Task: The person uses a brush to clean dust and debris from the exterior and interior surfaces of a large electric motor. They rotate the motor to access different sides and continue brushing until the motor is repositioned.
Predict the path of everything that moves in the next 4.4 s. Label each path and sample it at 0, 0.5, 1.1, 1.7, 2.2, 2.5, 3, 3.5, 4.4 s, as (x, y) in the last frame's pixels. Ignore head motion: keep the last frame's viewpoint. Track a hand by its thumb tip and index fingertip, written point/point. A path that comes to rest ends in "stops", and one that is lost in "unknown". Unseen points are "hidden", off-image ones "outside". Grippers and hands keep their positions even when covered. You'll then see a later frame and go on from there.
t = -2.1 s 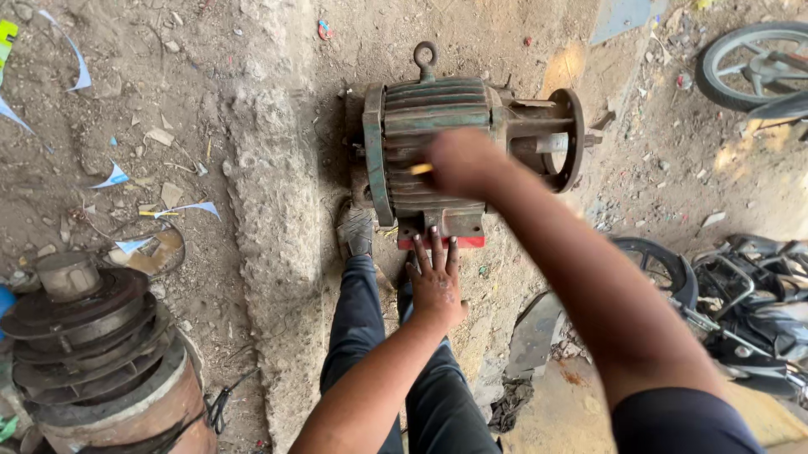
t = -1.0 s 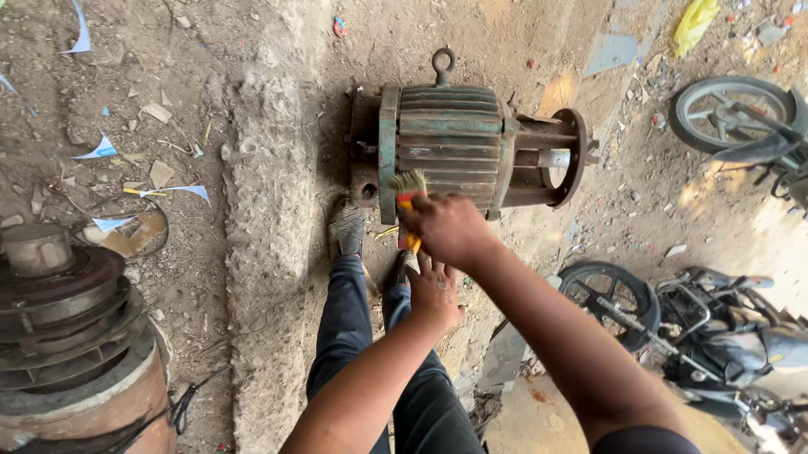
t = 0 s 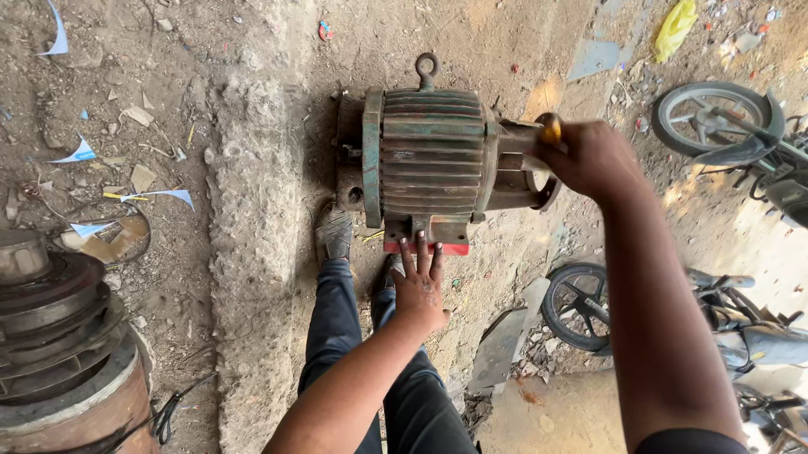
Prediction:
yellow-handled paintbrush with red band: (550, 130) (564, 143) (530, 221) (526, 181) (528, 173) (510, 179) (521, 173) (508, 216) (460, 259)
left hand: (448, 316)/(437, 240) (441, 247)/(426, 183) (421, 194)/(426, 141) (419, 202)/(425, 139) (425, 212)/(424, 149) (415, 187)/(431, 135) (405, 188)/(419, 141) (410, 219)/(410, 137) (388, 200)/(396, 110)
right hand: (522, 151)/(535, 149) (571, 146)/(562, 143) (507, 229)/(511, 225) (512, 195)/(518, 186) (536, 187)/(530, 182) (542, 174)/(529, 177) (527, 186)/(516, 187) (509, 211)/(502, 208) (480, 268)/(469, 265)

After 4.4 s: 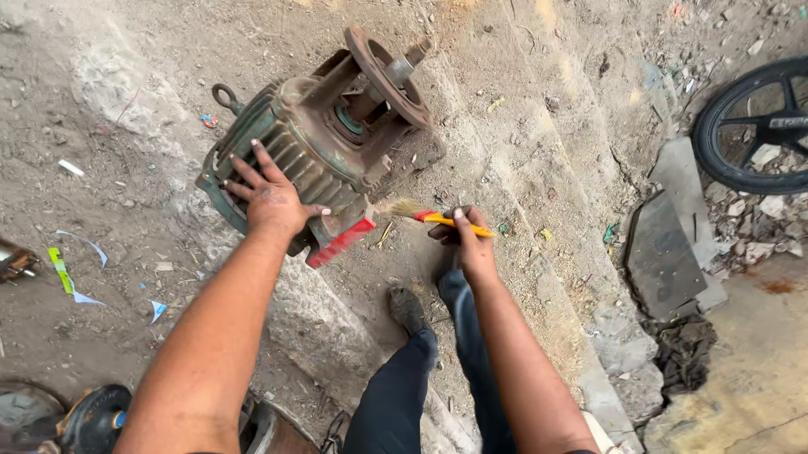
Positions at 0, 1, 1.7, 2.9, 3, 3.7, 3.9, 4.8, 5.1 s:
yellow-handled paintbrush with red band: (436, 218) (414, 153) (409, 151) (411, 149) (382, 175) (365, 218) (342, 254) (363, 251) (372, 244)
left hand: (325, 214)/(254, 144) (296, 187)/(193, 128) (286, 180)/(180, 119) (289, 184)/(183, 122) (286, 183)/(182, 121) (284, 185)/(180, 124) (286, 183)/(183, 120) stops
right hand: (461, 214)/(452, 218) (441, 148)/(425, 149) (399, 177)/(396, 165) (427, 149)/(409, 152) (418, 160)/(401, 163) (369, 239)/(367, 224) (347, 260)/(344, 247) (367, 277)/(367, 261) (380, 268)/(378, 251)

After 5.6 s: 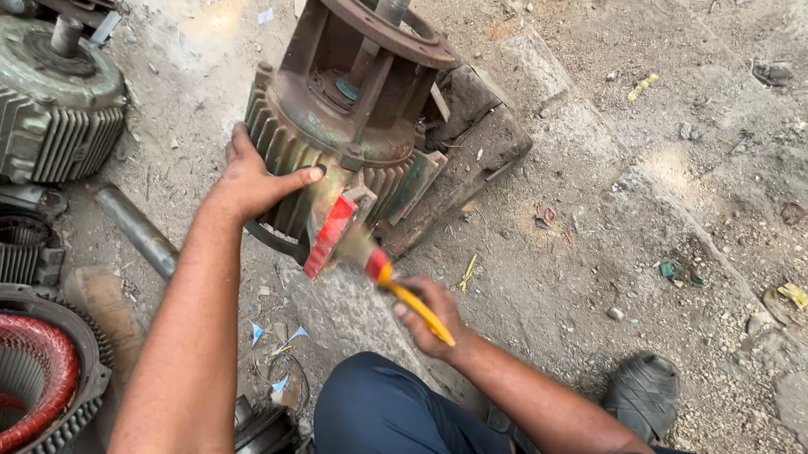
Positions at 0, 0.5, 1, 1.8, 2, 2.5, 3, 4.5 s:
yellow-handled paintbrush with red band: (385, 276) (372, 294) (425, 296) (382, 242) (395, 241) (411, 270) (414, 255) (411, 257)
left hand: (317, 181)/(227, 123) (317, 182)/(228, 124) (315, 184)/(225, 124) (317, 192)/(228, 131) (320, 192)/(229, 132) (329, 185)/(236, 127) (321, 184)/(231, 123) (370, 152)/(278, 96)
right hand: (391, 306)/(389, 284) (383, 313)/(377, 294) (402, 294)/(411, 288) (355, 236)/(361, 223) (375, 233)/(380, 225) (399, 271)/(401, 258) (448, 279)/(438, 262) (459, 287)/(428, 266)

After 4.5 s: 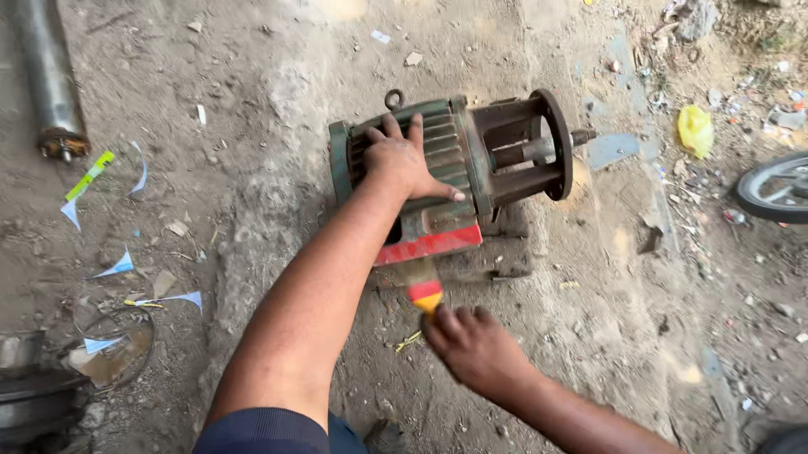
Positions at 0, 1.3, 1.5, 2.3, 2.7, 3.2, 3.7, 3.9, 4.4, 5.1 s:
yellow-handled paintbrush with red band: (427, 298) (507, 257) (476, 268) (385, 275) (435, 258) (374, 282) (369, 279) (403, 264) (419, 266) (472, 268)
left hand: (457, 204)/(413, 110) (418, 197)/(377, 113) (411, 195)/(372, 111) (386, 175)/(350, 86) (399, 176)/(363, 85) stops
right hand: (453, 345)/(439, 314) (532, 277)/(518, 264) (494, 282)/(492, 275) (379, 301)/(392, 290) (411, 289)/(422, 276) (377, 298)/(384, 284) (377, 294)/(386, 282) (390, 289)/(398, 278) (406, 295)/(410, 284) (439, 289)/(437, 280)

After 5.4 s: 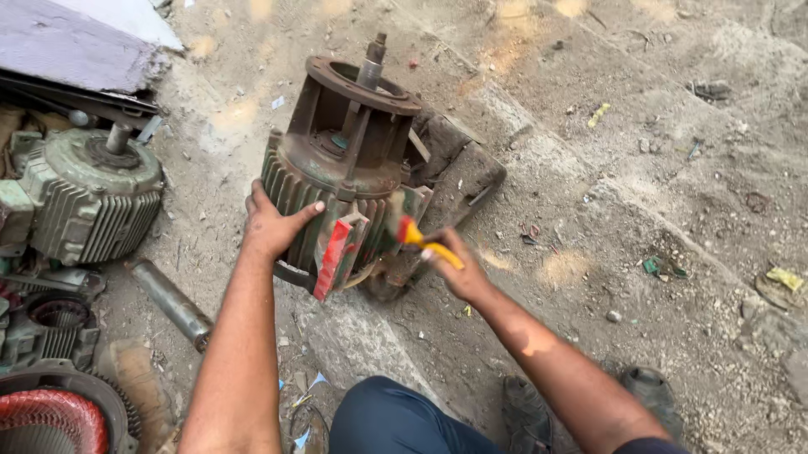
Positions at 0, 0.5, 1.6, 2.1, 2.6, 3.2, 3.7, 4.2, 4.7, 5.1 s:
yellow-handled paintbrush with red band: (414, 235) (427, 228) (417, 243) (420, 250) (473, 156) (443, 168) (447, 159) (429, 146) (407, 177) (405, 172)
left hand: (322, 211)/(249, 179) (323, 212)/(249, 182) (322, 213)/(249, 183) (327, 215)/(255, 183) (328, 217)/(254, 183) (328, 224)/(255, 188) (333, 221)/(260, 188) (342, 214)/(270, 183) (341, 217)/(267, 191) (334, 219)/(259, 193)
right hand: (425, 258)/(425, 252) (433, 260)/(431, 252) (422, 258)/(425, 255) (423, 270)/(427, 264) (484, 167)/(479, 169) (443, 163)/(452, 169) (448, 176)/(449, 175) (438, 139)/(444, 140) (413, 212)/(420, 187) (408, 217)/(403, 195)

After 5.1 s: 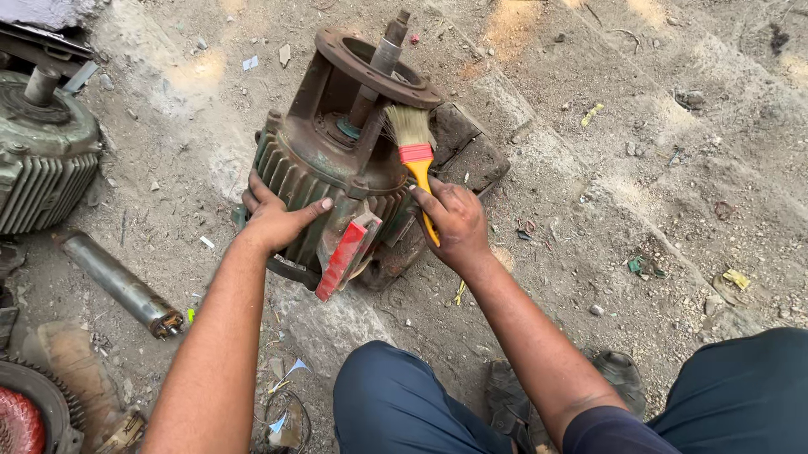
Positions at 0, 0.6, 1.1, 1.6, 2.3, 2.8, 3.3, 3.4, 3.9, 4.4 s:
yellow-handled paintbrush with red band: (418, 164) (436, 148) (456, 155) (481, 150) (429, 213) (427, 237) (409, 260) (443, 209) (447, 150) (377, 78)
left hand: (330, 207)/(241, 172) (338, 202)/(247, 167) (337, 202)/(247, 168) (338, 203)/(250, 169) (339, 203)/(247, 167) (337, 205)/(245, 170) (341, 202)/(251, 168) (344, 199)/(250, 165) (360, 189)/(275, 161) (372, 191)/(295, 159)
right hand: (417, 211)/(415, 189) (407, 192)/(420, 175) (434, 192)/(441, 175) (477, 150)/(472, 153) (439, 228)/(442, 215) (430, 253)/(430, 246) (422, 244)/(423, 236) (434, 230)/(433, 221) (481, 148)/(474, 145) (357, 91)/(363, 67)

